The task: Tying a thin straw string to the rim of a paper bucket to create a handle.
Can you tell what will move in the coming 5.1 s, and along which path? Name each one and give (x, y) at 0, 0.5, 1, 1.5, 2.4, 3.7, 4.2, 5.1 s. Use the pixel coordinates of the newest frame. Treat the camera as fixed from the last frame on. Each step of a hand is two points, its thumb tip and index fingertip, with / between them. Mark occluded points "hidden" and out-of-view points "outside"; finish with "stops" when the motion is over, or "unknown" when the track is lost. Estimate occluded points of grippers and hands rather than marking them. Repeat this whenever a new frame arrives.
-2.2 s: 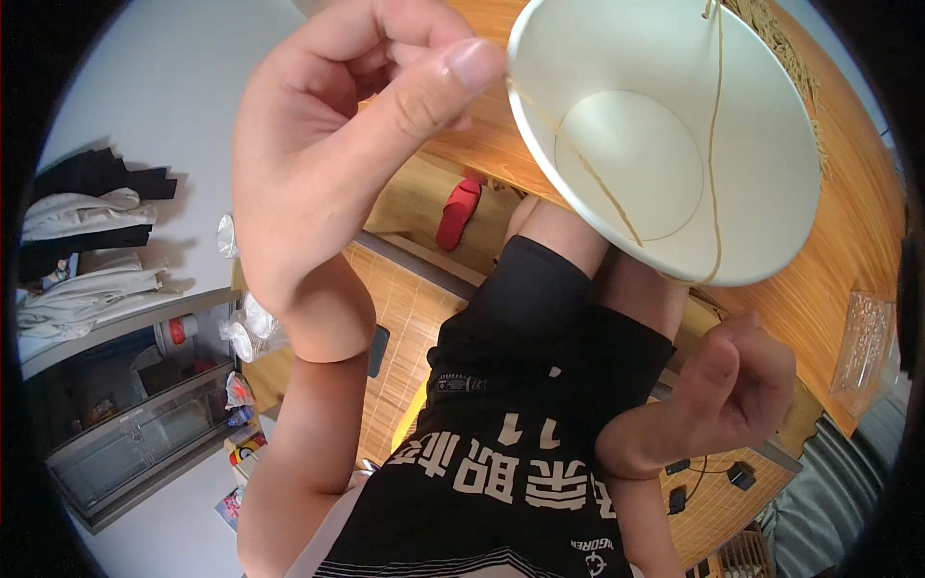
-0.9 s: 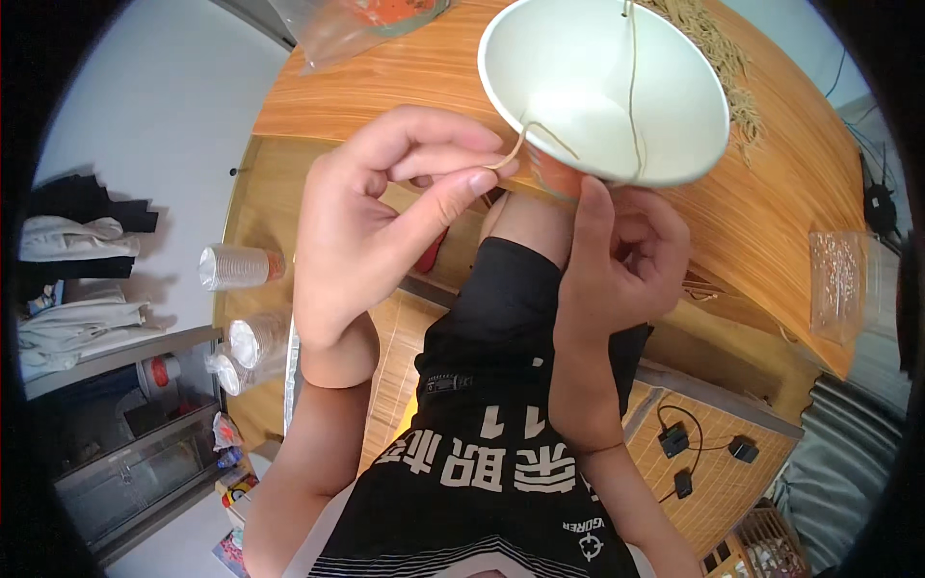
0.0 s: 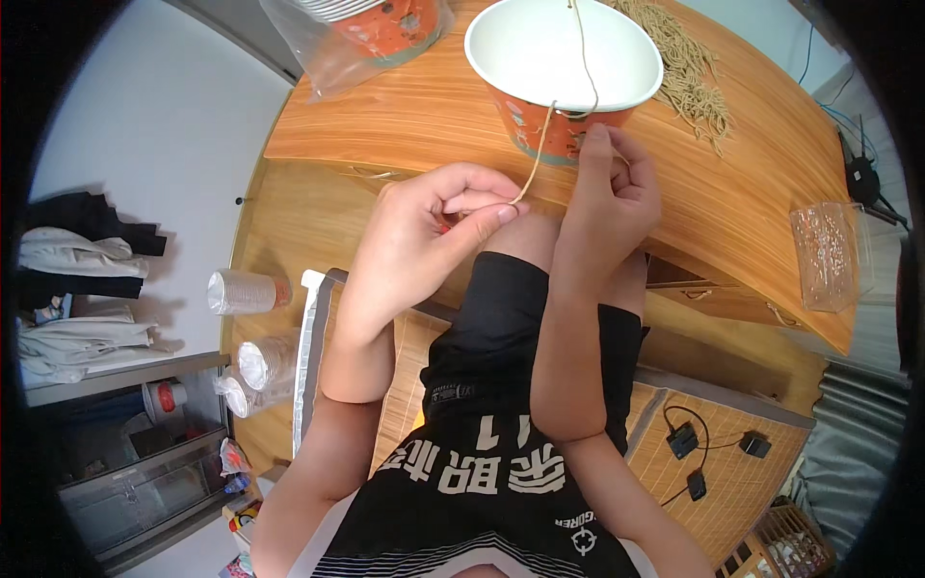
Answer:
orange paper bucket with white interior: (564, 72) (558, 59) (552, 52) (520, 40) (490, 77) (530, 83) (541, 85) (540, 89)
thin straw string: (593, 107) (579, 82) (571, 78) (525, 65) (552, 100) (592, 143) (590, 147) (584, 133)
left hand: (505, 213)/(508, 196) (520, 209)/(524, 202) (524, 202)/(527, 197) (499, 190)/(501, 185) (451, 116)/(454, 119) (517, 159)/(515, 151) (535, 165)/(531, 147) (535, 176)/(527, 154)
right hand: (588, 124)/(591, 126) (577, 102)/(575, 108) (567, 101)/(574, 104) (533, 83)/(541, 90) (576, 121)/(568, 123) (588, 186)/(582, 175) (570, 193)/(579, 184) (551, 192)/(574, 170)

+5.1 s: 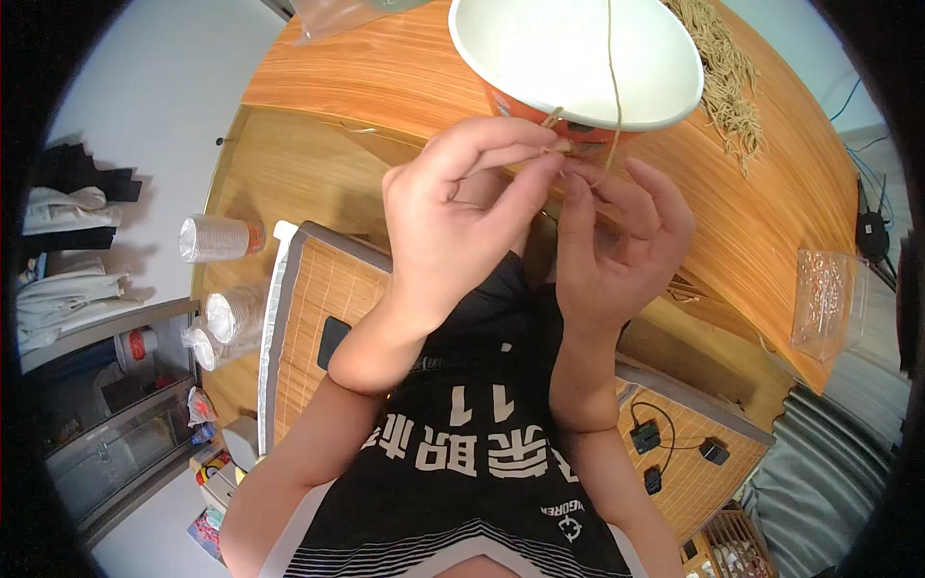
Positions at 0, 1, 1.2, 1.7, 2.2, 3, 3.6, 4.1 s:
orange paper bucket with white interior: (575, 65) (571, 64) (571, 62) (564, 68) (559, 73) (560, 81) stops
thin straw string: (617, 127) (619, 118) (626, 116) (623, 121) (618, 128) (619, 133) (635, 136) (644, 135)
left hand: (549, 167)/(546, 140) (541, 159)/(518, 131) (538, 152)/(505, 127) (525, 185)/(533, 182) (527, 185)/(511, 184) (527, 182)/(527, 153) (521, 157)/(525, 140) (537, 170)/(542, 148)
right hand: (563, 186)/(596, 166) (559, 147)/(563, 139) (563, 148)/(569, 138) (553, 162)/(553, 144) (581, 172)/(556, 151) (570, 181)/(540, 165) (556, 193)/(569, 158) (560, 170)/(577, 153)

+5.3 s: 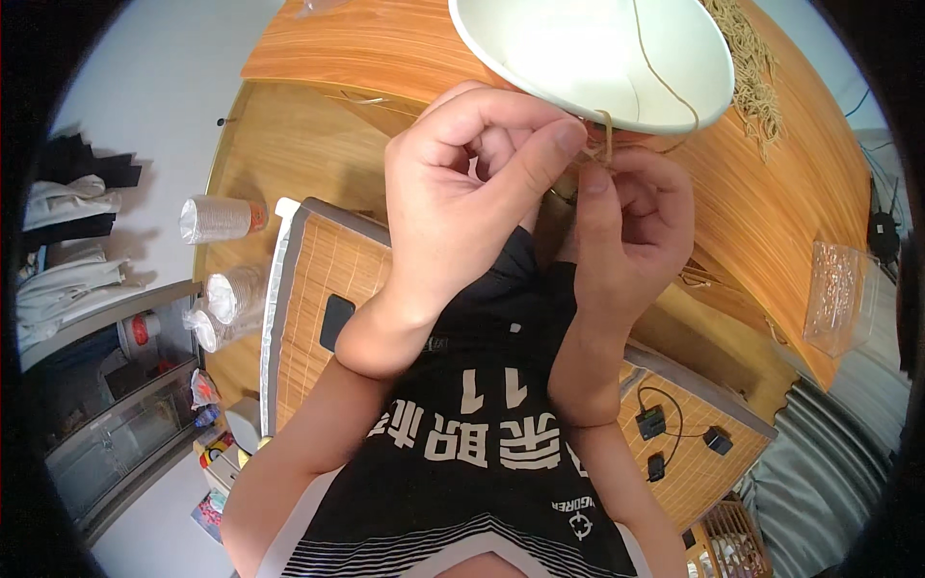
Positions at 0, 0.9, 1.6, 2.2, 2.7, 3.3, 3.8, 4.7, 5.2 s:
orange paper bucket with white interior: (591, 61) (587, 54) (610, 30) (613, 27) (610, 40) (641, 67) (636, 74) (617, 65) (656, 97)
thin straw string: (694, 121) (662, 132) (649, 99) (663, 88) (659, 63) (623, 147) (605, 128) (619, 153) (737, 142)
left hand: (565, 139)/(555, 127) (560, 155)/(569, 133) (587, 96)/(572, 84) (598, 13)/outside outside (506, 72)/(502, 33) (483, 90)/(470, 10) (456, 89)/(492, 55) (505, 15)/outside
right hand: (585, 166)/(613, 154) (613, 194)/(622, 185) (611, 185)/(621, 174) (703, 106)/(728, 63) (606, 128)/(621, 113) (579, 156)/(613, 114) (631, 153)/(633, 158) (679, 120)/(649, 114) (712, 191)/(717, 168)

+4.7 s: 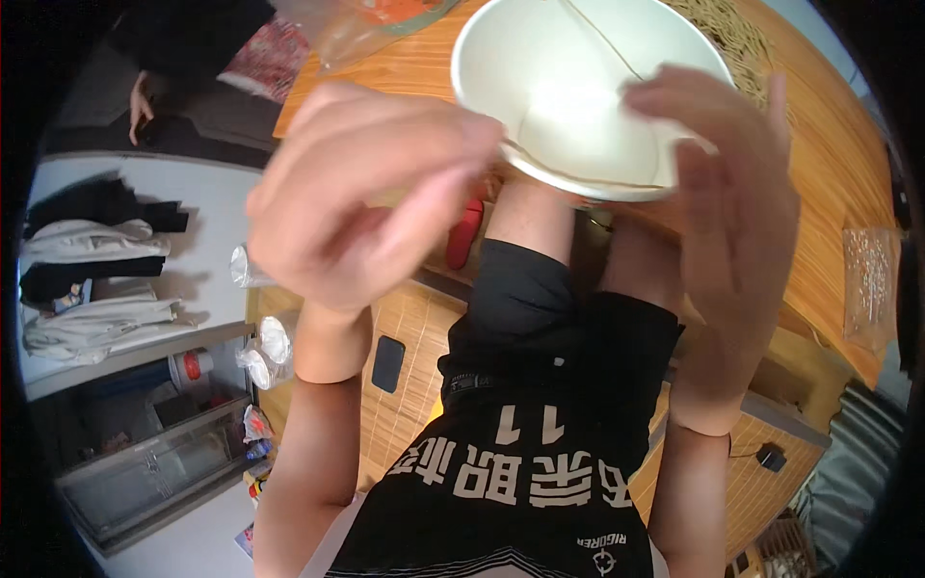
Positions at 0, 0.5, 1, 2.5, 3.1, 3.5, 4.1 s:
orange paper bucket with white interior: (590, 95) (638, 118) (618, 87) (646, 89) (652, 82) stops
thin straw string: (607, 184) (732, 145) (707, 152) (715, 111) (710, 90) (699, 82) (694, 106)
left hand: (449, 147)/(463, 117) (476, 71)/outside (529, 105)/(537, 30) (651, 97)/(656, 29) (658, 145)/(715, 100) (666, 130)/(683, 86) (693, 123)/(701, 89)
right hand: (665, 136)/(642, 135) (721, 202)/(724, 177) (692, 186)/(704, 188) (777, 142)/(753, 64) (763, 141)/(735, 30) (759, 147)/(744, 54) (656, 160)/(682, 139)

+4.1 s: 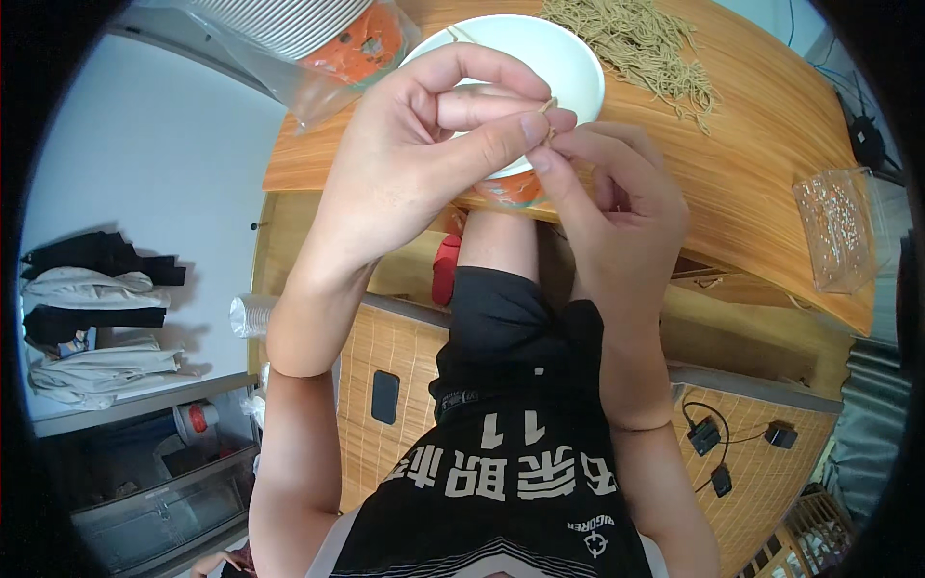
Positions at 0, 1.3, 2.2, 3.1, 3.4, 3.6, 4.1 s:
orange paper bucket with white interior: (509, 104) (500, 101) (497, 122) (503, 142) (502, 144) (497, 141) (489, 140)
thin straw string: (548, 110) (539, 169) (505, 152) (520, 178) (526, 180) (523, 179) (508, 178)
left hand: (535, 124)/(545, 95) (546, 190)/(559, 166) (498, 220)/(517, 209) (486, 246)/(481, 250) (515, 254)/(507, 224) (520, 246)/(512, 222) (501, 242)/(486, 229)
right hand: (535, 162)/(552, 139) (559, 190)/(563, 176) (532, 251)/(542, 237) (546, 251)/(558, 234) (538, 242)/(548, 228) (533, 236)/(539, 225) (520, 236)/(525, 225)

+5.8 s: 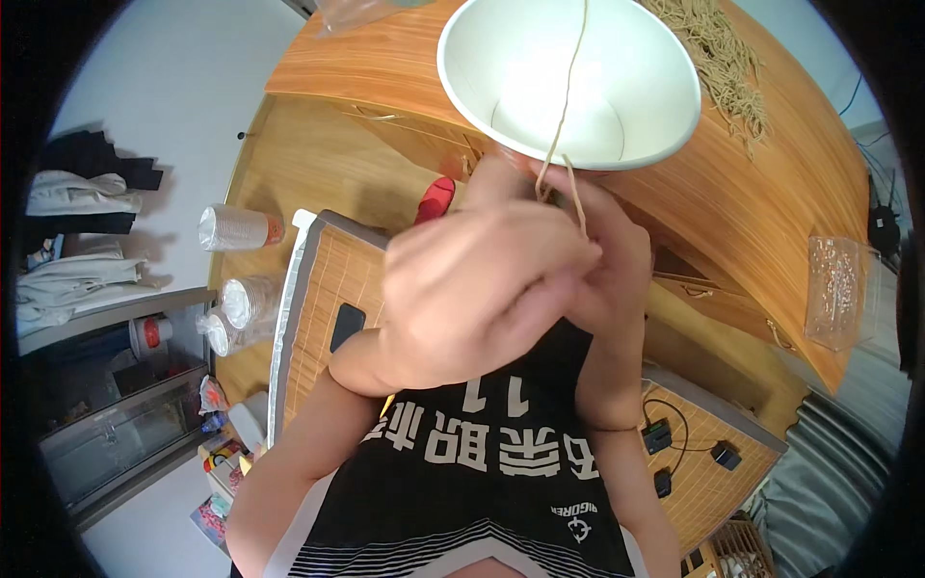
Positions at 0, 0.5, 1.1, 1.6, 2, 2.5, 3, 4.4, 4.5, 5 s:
orange paper bucket with white interior: (568, 82) (568, 80) (571, 71) (607, 46) (626, 45) (629, 41) (608, 30) (632, 80) (641, 89) (619, 65)
thin straw string: (552, 150) (596, 129) (591, 110) (626, 72) (637, 59) (609, 53) (629, 49) (715, 123) (724, 143) (696, 119)
left hand: (551, 256)/(570, 247) (573, 281)/(586, 276) (602, 194)/(574, 148) (621, 147)/(621, 130) (615, 69)/(608, 46) (586, 26)/(585, 12) outside (647, 100)/(652, 75) (654, 106)/(659, 79) (611, 86)/(615, 67)
right hand: (541, 246)/(546, 187) (615, 184)/(585, 191) (598, 189)/(576, 183) (683, 166)/(680, 153) (704, 120)/(661, 85) (667, 122)/(607, 91) (654, 110)/(629, 99) (746, 182)/(743, 142) (722, 193)/(739, 154) (702, 166)/(716, 136)

